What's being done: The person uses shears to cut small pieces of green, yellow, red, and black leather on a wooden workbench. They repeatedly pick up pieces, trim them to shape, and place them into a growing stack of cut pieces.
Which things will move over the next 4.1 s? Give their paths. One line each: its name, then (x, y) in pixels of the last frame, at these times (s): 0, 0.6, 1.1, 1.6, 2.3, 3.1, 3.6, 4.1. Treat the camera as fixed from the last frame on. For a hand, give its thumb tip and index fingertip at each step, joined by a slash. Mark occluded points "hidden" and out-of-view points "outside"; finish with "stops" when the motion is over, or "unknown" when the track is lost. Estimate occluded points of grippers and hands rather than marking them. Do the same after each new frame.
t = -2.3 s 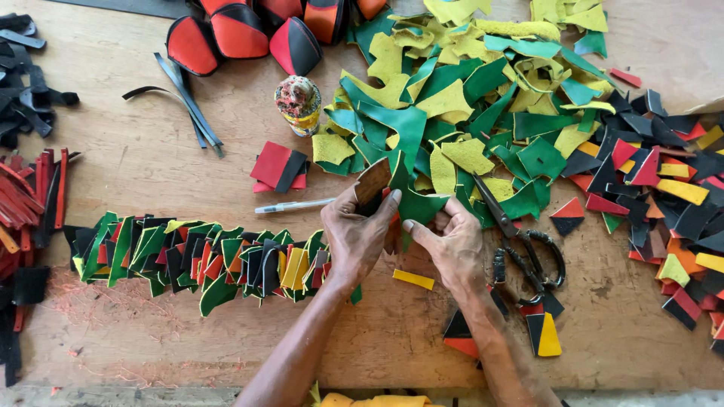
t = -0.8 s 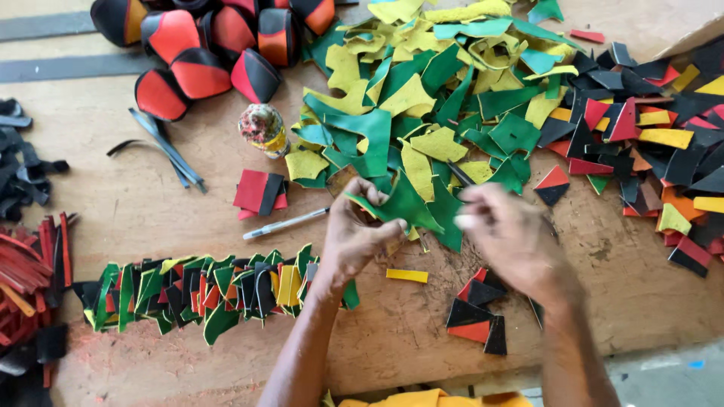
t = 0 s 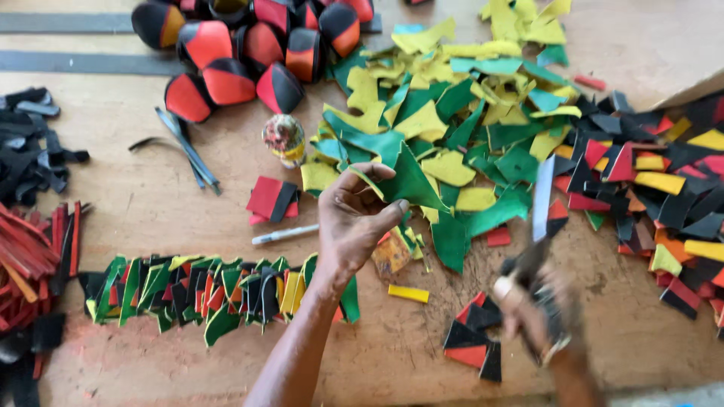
metal shears with black handles: (532, 266) (436, 265) (439, 259) (442, 259) (439, 257) (436, 256) (443, 253) (443, 252)
small green leather piece with yellow back: (405, 184) (417, 195) (416, 191) (418, 190) (420, 189) (421, 190) (426, 194) (427, 194)
left hand: (405, 204)/(393, 174) (420, 215)/(410, 185) (420, 213)/(409, 184) (424, 214)/(410, 183) (424, 214)/(413, 182) (421, 216)/(412, 177) (427, 222)/(421, 181) (428, 222)/(423, 185)
right hand: (497, 284)/(503, 271) (414, 287)/(428, 282) (416, 284)/(432, 277) (417, 280)/(435, 275) (422, 280)/(437, 280) (423, 277)/(433, 280) (419, 274)/(430, 273) (419, 271)/(430, 275)

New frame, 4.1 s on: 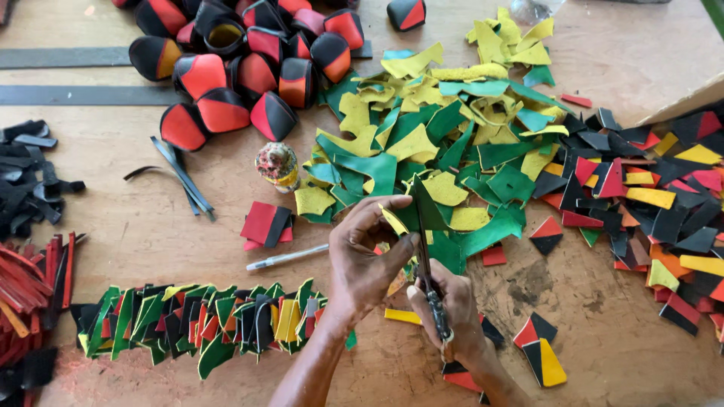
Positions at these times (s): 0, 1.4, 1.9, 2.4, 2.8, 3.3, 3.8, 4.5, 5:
metal shears with black handles: (427, 275) (493, 224) (489, 215) (469, 237) (428, 282) stops
small green leather piece with yellow back: (414, 210) (413, 239) (419, 261) (400, 211) (394, 193) (401, 193) stops
left hand: (417, 239)/(409, 202) (427, 257)/(420, 230) (427, 278)/(437, 258) (410, 239)/(409, 209) (409, 216)/(403, 185) (412, 216)/(407, 183) (412, 216)/(405, 184) (411, 217)/(402, 185) (414, 222)/(407, 190)
right hand: (412, 287)/(423, 290) (435, 252)/(446, 239) (445, 246)/(460, 226) (446, 264)/(443, 263) (410, 309)/(420, 304) (413, 302)/(421, 304) (409, 302)/(420, 298) (406, 301)/(421, 300) (413, 300)/(420, 298)

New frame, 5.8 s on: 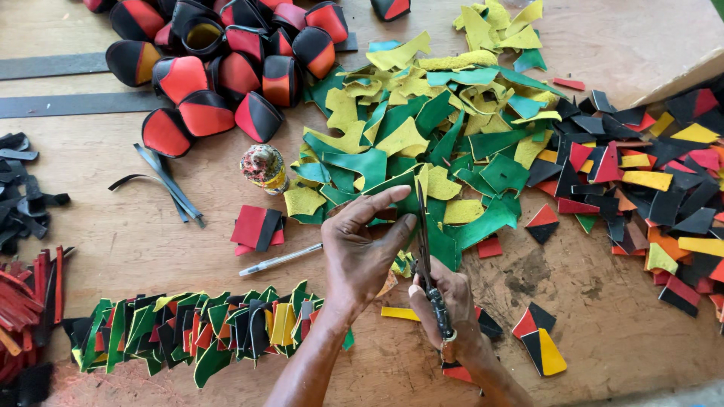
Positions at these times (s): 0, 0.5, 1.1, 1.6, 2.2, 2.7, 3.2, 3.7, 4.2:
metal shears with black handles: (425, 267) (425, 268) (428, 264) (427, 265) (486, 229) (496, 238) stops
small green leather piece with yellow back: (399, 194) (400, 196) (407, 204) (406, 205) (399, 219) (421, 259) (419, 250) (420, 239) (404, 230)
rusty brown rectangular plate: (387, 282) (387, 282) (387, 282) (387, 282) (387, 282) (387, 282) (387, 282) (387, 282) (372, 248)
left hand: (412, 219)/(405, 188) (412, 224)/(406, 187) (417, 231)/(412, 187) (415, 231)/(412, 186) (403, 239)/(409, 215) (404, 269)/(406, 263) (413, 250)/(418, 232) (356, 242)/(338, 236) (371, 259)/(357, 237)
right hand: (412, 286)/(416, 279) (405, 298)/(407, 285) (409, 281)/(411, 266) (411, 276)/(416, 275) (478, 260)/(505, 244) (445, 258)/(443, 247) (434, 243)/(432, 230) (416, 249)/(431, 227) (409, 242)/(407, 228)

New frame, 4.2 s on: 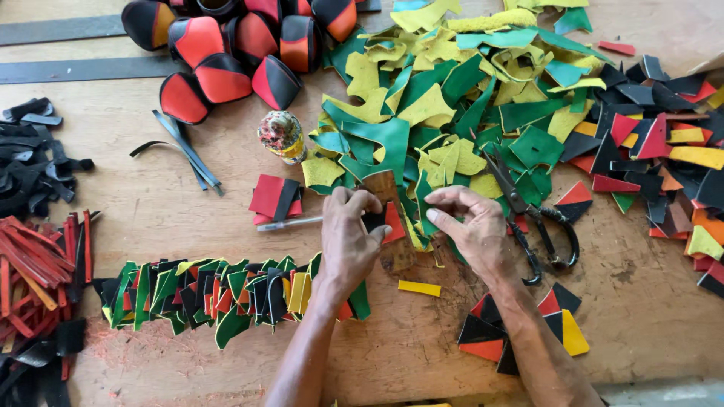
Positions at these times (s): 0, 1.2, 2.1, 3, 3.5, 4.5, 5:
small green leather piece with yellow back: (425, 201) (412, 209) (400, 217) (433, 218) (412, 219) (418, 220) (419, 218)
rusty brown rectangular plate: (388, 220) (389, 216) (369, 219) (393, 196) stops
red and black leather patch: (386, 223) (388, 223) (373, 237) (374, 219) (372, 214) (367, 202) (367, 202)
left hand: (389, 230)/(375, 208) (389, 219)/(362, 175) (392, 222)/(362, 183) (371, 214)/(354, 196) (404, 223)/(385, 204) (408, 226)/(411, 205) (409, 228)/(410, 206)
right hand: (430, 214)/(429, 200) (420, 221)/(414, 194) (477, 192)/(472, 175) (428, 221)/(424, 204) (425, 215)/(440, 197) (415, 229)/(417, 204) (417, 225)/(419, 207)

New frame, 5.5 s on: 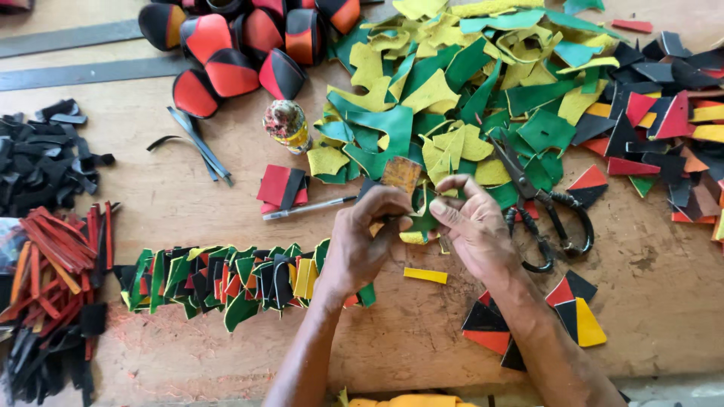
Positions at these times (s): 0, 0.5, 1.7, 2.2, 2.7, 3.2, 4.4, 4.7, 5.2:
small green leather piece with yellow back: (421, 203) (420, 211) (423, 214) (405, 241) (388, 241) (394, 233) (406, 212) (405, 214) (391, 263)
red and black leather patch: (369, 189) (369, 189) (380, 206) (386, 221) (368, 234) (375, 238) (365, 216) (363, 219) (375, 271)
left hand: (408, 220)/(407, 199) (411, 220)/(411, 194) (377, 225)/(367, 189) (383, 236)/(385, 219) (370, 244)/(377, 228) (372, 242)/(382, 229) (364, 222)/(364, 210) (360, 223)/(361, 205) (392, 274)/(383, 255)
right hand: (438, 206)/(441, 188) (421, 221)/(419, 201) (445, 217)/(447, 188) (419, 227)/(411, 216) (403, 228)/(401, 214) (408, 219)/(410, 205) (415, 232)/(414, 231) (418, 230)/(413, 232) (402, 259)/(403, 243)

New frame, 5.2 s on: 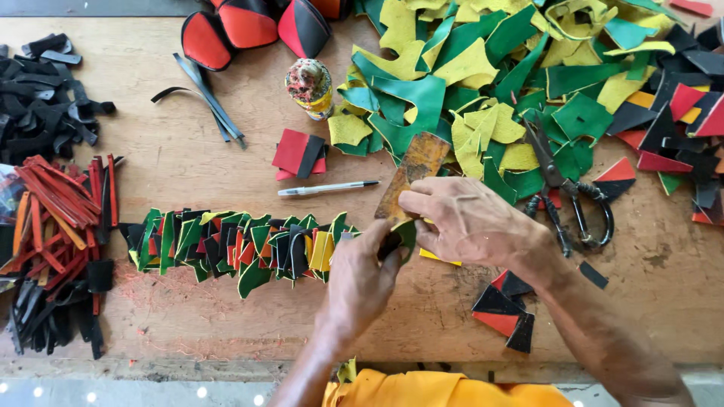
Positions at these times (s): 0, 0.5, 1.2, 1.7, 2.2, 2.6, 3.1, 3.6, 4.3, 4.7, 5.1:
small green leather piece with yellow back: (404, 235) (391, 239) (375, 232) (369, 238) (366, 231) (355, 228) (354, 227) (354, 232) (353, 239) stops
rusty brown rectangular plate: (413, 175) (421, 165) (418, 165) (418, 165) (418, 165) (418, 165) (418, 165) (418, 165) (451, 159) (485, 173) (458, 187)
red and black leather patch: (388, 243) (379, 241) hidden hidden hidden hidden hidden hidden (332, 239) stops
red and black leather patch: (496, 312) (496, 312) (496, 312) (496, 312) (496, 312) (496, 312) (496, 312) (496, 312) (520, 296) (506, 242) (514, 251)
black leather patch with red edge: (511, 284) (511, 284) (511, 284) (511, 284) (511, 284) (511, 284) (511, 284) (511, 284) (537, 270) (526, 234) (532, 237)
left hand: (403, 247)/(396, 226) (385, 256)/(369, 226) (364, 265)/(375, 232) (367, 259)/(363, 229) (355, 257)/(354, 230) (340, 248)/(337, 222) (350, 247)/(341, 217) (382, 241)/(374, 213) (447, 205)/(418, 151) (455, 200)/(454, 203) (431, 208)/(434, 197)
right hand: (417, 232)/(420, 216) (411, 208)/(404, 180) (383, 263)/(379, 231) (383, 274)/(370, 231) (377, 267)/(356, 224) (363, 261)/(339, 217) (362, 261)/(348, 212) (391, 252)/(381, 209) (512, 312)/(528, 269) (506, 255)/(523, 228) (541, 229)/(538, 200)

